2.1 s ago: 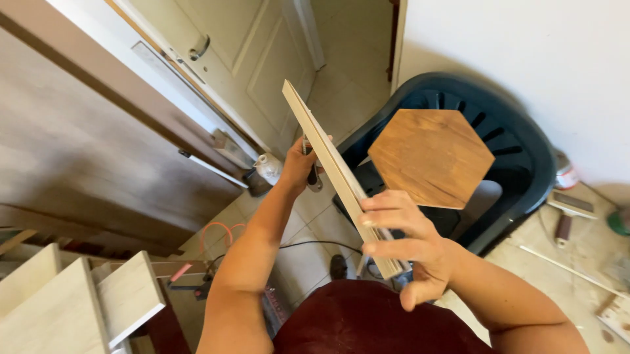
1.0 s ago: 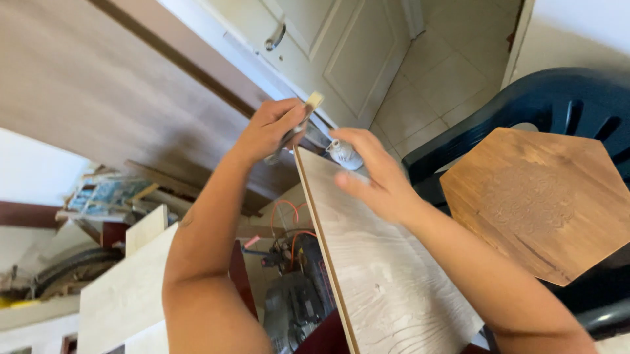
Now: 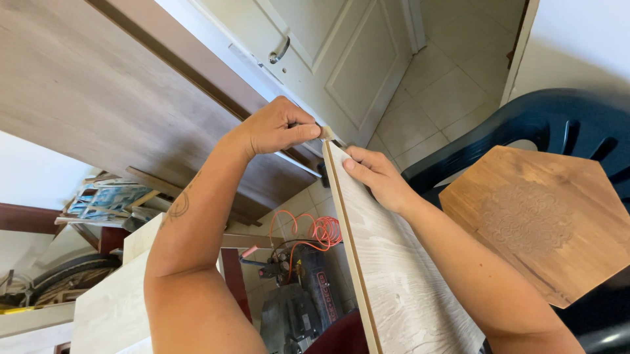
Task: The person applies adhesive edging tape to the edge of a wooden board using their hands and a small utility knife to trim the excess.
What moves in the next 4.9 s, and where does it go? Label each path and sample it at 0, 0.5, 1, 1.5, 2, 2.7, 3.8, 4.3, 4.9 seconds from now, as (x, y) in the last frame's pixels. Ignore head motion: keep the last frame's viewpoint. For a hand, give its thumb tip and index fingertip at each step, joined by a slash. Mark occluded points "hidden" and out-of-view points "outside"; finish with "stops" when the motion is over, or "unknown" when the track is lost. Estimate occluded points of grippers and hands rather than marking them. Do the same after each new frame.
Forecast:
light wood-grain board: (394, 261) (389, 264) (389, 263) (388, 262) (390, 263) (395, 266) (393, 268) (393, 273) (400, 279)
utility knife: (323, 132) (322, 133) (322, 136) (320, 136) (322, 138) (325, 150) (326, 151) (330, 176) (341, 190)
left hand: (323, 130)/(287, 144) (325, 134)/(289, 148) (326, 136)/(286, 152) (320, 136)/(286, 157) (323, 138)/(288, 160) (326, 144)/(299, 169) (326, 152)/(299, 179) (332, 174)/(307, 198) (341, 190)/(318, 215)

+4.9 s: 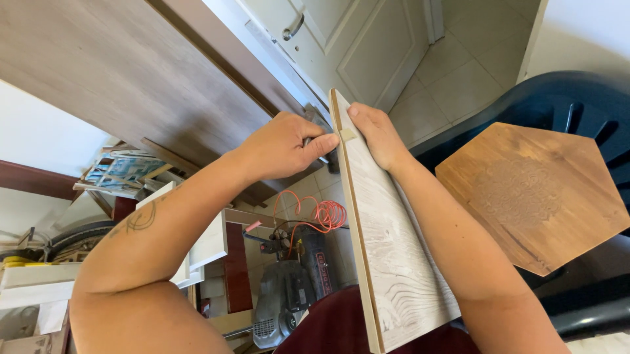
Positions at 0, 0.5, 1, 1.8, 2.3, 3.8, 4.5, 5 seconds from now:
light wood-grain board: (386, 231) (390, 232) (384, 222) (384, 227) (383, 216) (394, 243) (412, 266) (418, 223)
utility knife: (335, 137) (338, 149) (338, 166) (344, 229) (349, 267) (353, 296) (337, 219) (345, 246)
thin strip of edging tape: hidden hidden hidden hidden hidden (413, 203) (508, 248) (608, 294)
left hand: (334, 135)/(312, 160) (339, 146)/(316, 171) (342, 167)/(322, 187) (360, 228)/(313, 239) (372, 269)/(317, 281) (382, 328)/(389, 273) (367, 238)/(381, 205) (371, 223)/(389, 187)
right hand: (351, 107)/(351, 130) (331, 87)/(335, 123) (321, 98)/(343, 121) (325, 95)/(358, 110) (328, 94)/(357, 108) (338, 92)/(366, 100) (380, 202)/(392, 197) outside

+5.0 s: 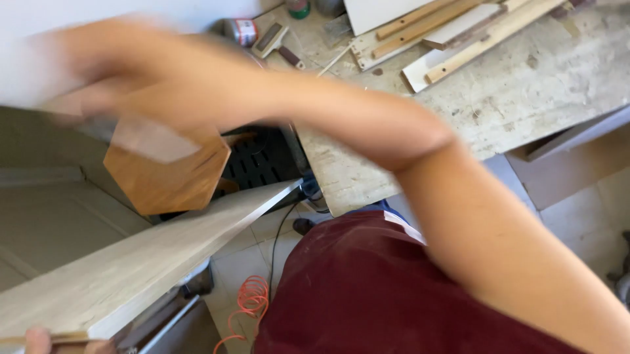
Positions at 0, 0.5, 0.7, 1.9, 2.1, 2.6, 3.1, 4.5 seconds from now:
light wood-grain board: (128, 265) outside outside outside (86, 328) (66, 311) (84, 299) (80, 297)
left hand: (114, 321)/(69, 304) (119, 326)/(35, 345) (113, 331)/outside outside outside outside outside outside

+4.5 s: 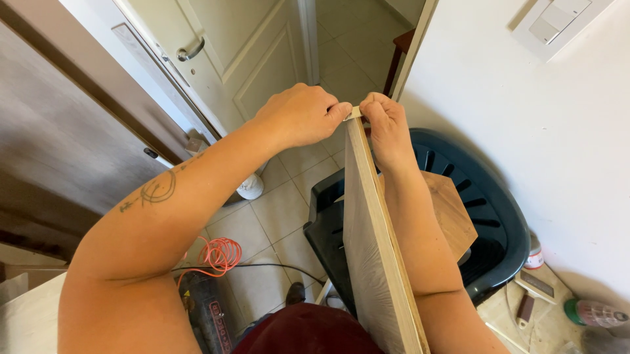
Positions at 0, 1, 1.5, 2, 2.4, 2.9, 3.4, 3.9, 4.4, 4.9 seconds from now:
light wood-grain board: (376, 241) (376, 244) (376, 244) (376, 245) (376, 250) (376, 254) (377, 256) (383, 256) (382, 257) (381, 266)
utility knife: (350, 114) (354, 119) (355, 124) (362, 136) (364, 148) (367, 162) (370, 165) (379, 179) (379, 191) (379, 200)
left hand: (343, 104)/(321, 133) (346, 110)/(325, 140) (349, 113)/(328, 144) (353, 124)/(328, 156) (354, 137)/(329, 167) (356, 153)/(330, 183) (360, 155)/(333, 188) (367, 169)/(340, 201) (369, 181)/(342, 214) (368, 191)/(340, 224)
right hand: (363, 108)/(364, 124) (367, 115)/(365, 130) (369, 118)/(367, 133) (375, 129)/(375, 143) (378, 140)/(381, 155) (380, 156)/(385, 172) (382, 161)/(386, 177) (388, 172)/(391, 190) (389, 182)/(398, 201) (390, 189)/(401, 206)

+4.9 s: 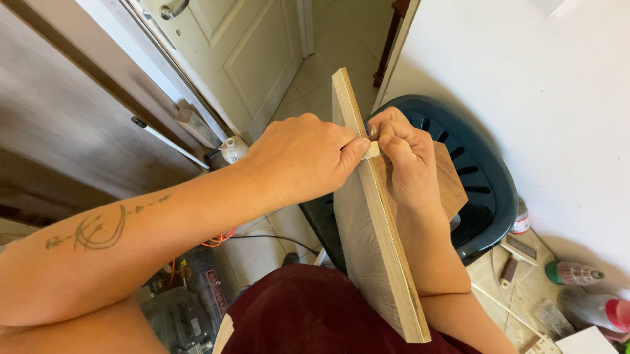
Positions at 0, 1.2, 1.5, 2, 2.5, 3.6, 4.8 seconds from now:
light wood-grain board: (370, 216) (371, 215) (370, 213) (372, 214) (369, 212) (364, 241) (363, 277)
utility knife: (370, 150) (374, 175) (373, 179) (385, 208) (387, 232) (384, 275) (384, 336)
left hand: (359, 138)/(330, 173) (365, 165)/(337, 193) (364, 173)/(335, 202) (377, 205)/(343, 225) (379, 229)/(346, 243) (375, 270)/(340, 292) (372, 326)/(333, 350)
right hand: (382, 141)/(392, 160) (388, 165)/(398, 181) (386, 172)/(397, 188) (398, 198)/(407, 215) (400, 217)/(411, 236) (400, 271)/(392, 264) (403, 303)/(373, 263)

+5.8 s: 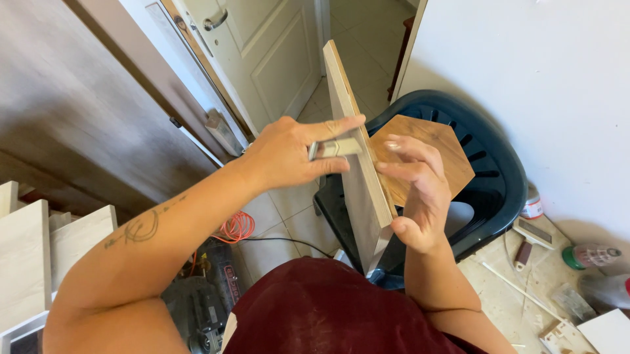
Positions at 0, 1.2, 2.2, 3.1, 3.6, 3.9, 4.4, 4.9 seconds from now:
light wood-grain board: (356, 167) (349, 141) (356, 143) (364, 144) stops
utility knife: (330, 149) (303, 54) (331, 37) (349, 41) (348, 41) (351, 48) (350, 40) (353, 46)
left hand: (351, 166)/(359, 115) (320, 45)/(326, 44) (332, 27)/(310, 55) (349, 23)/(333, 55) (348, 24)/(333, 57) stops
right hand: (396, 235)/(379, 164) (363, 87)/(334, 68) (355, 17)/(347, 37) (360, 33)/(360, 47) (357, 30)/(357, 44) (360, 36)/(360, 49) (359, 31)/(359, 45) (361, 35)/(363, 50)

